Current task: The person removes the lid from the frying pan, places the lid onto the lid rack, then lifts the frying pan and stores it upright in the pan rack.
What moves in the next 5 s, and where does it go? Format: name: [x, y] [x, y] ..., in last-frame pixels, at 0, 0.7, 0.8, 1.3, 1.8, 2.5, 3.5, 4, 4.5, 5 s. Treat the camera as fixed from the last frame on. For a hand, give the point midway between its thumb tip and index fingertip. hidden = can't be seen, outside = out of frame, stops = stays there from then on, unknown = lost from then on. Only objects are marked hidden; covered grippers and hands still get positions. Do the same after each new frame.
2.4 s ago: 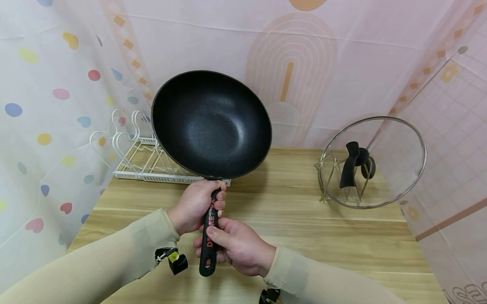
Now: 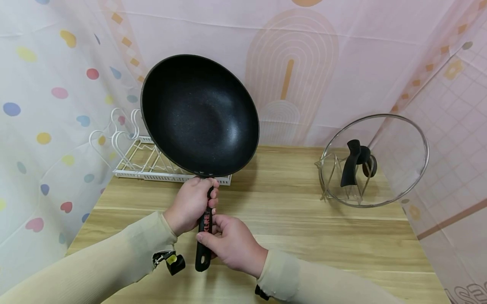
black frying pan: [200, 120] [197, 118] [197, 117] [197, 116] [195, 113] [191, 110] [189, 105] [187, 103] [183, 100] [180, 97]
left hand: [205, 185] [203, 184] [203, 184] [203, 184] [202, 183] [200, 182] [198, 183] [198, 181] [195, 181] [193, 179]
right hand: [189, 234] [189, 236] [189, 235] [188, 243] [189, 248] [188, 245] [187, 243] stops

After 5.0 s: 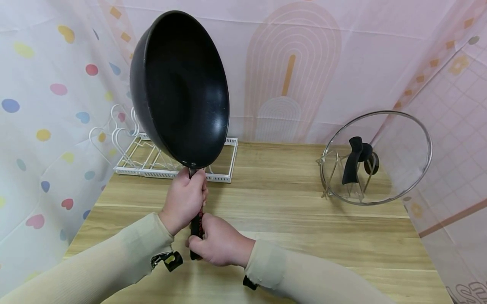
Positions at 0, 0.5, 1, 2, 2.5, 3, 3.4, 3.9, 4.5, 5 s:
black frying pan: [180, 94] [176, 92] [171, 90] [168, 88] [166, 88] [165, 86] [165, 89] [168, 92] [171, 99] [173, 105]
left hand: [194, 176] [192, 176] [189, 175] [185, 172] [184, 171] [183, 170] [180, 172] [181, 174] [181, 178] [183, 180]
right hand: [185, 239] [183, 238] [180, 238] [175, 239] [174, 238] [172, 239] [171, 239] [170, 238] [174, 238] [177, 239]

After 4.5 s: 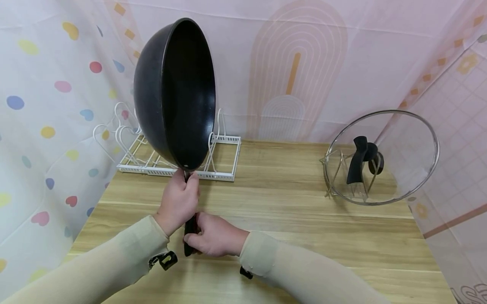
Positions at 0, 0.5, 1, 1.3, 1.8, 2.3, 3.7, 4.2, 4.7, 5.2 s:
black frying pan: [175, 97] [177, 103] [180, 109] [181, 113] [183, 117] [185, 122] [191, 133] stops
left hand: [185, 177] [186, 179] [188, 181] [189, 183] [189, 185] [189, 188] [192, 193] stops
right hand: [178, 237] [180, 237] [181, 233] [182, 230] [182, 230] [183, 231] [185, 238] stops

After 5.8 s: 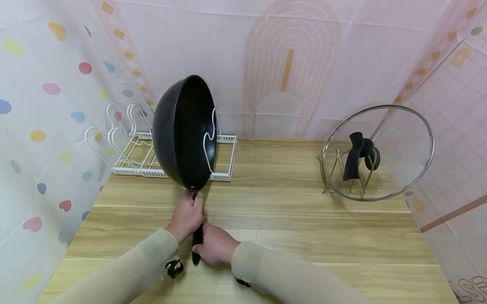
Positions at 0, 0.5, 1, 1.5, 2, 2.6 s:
right hand: [187, 239] [187, 241] [188, 242] [189, 239] [195, 226] [205, 216]

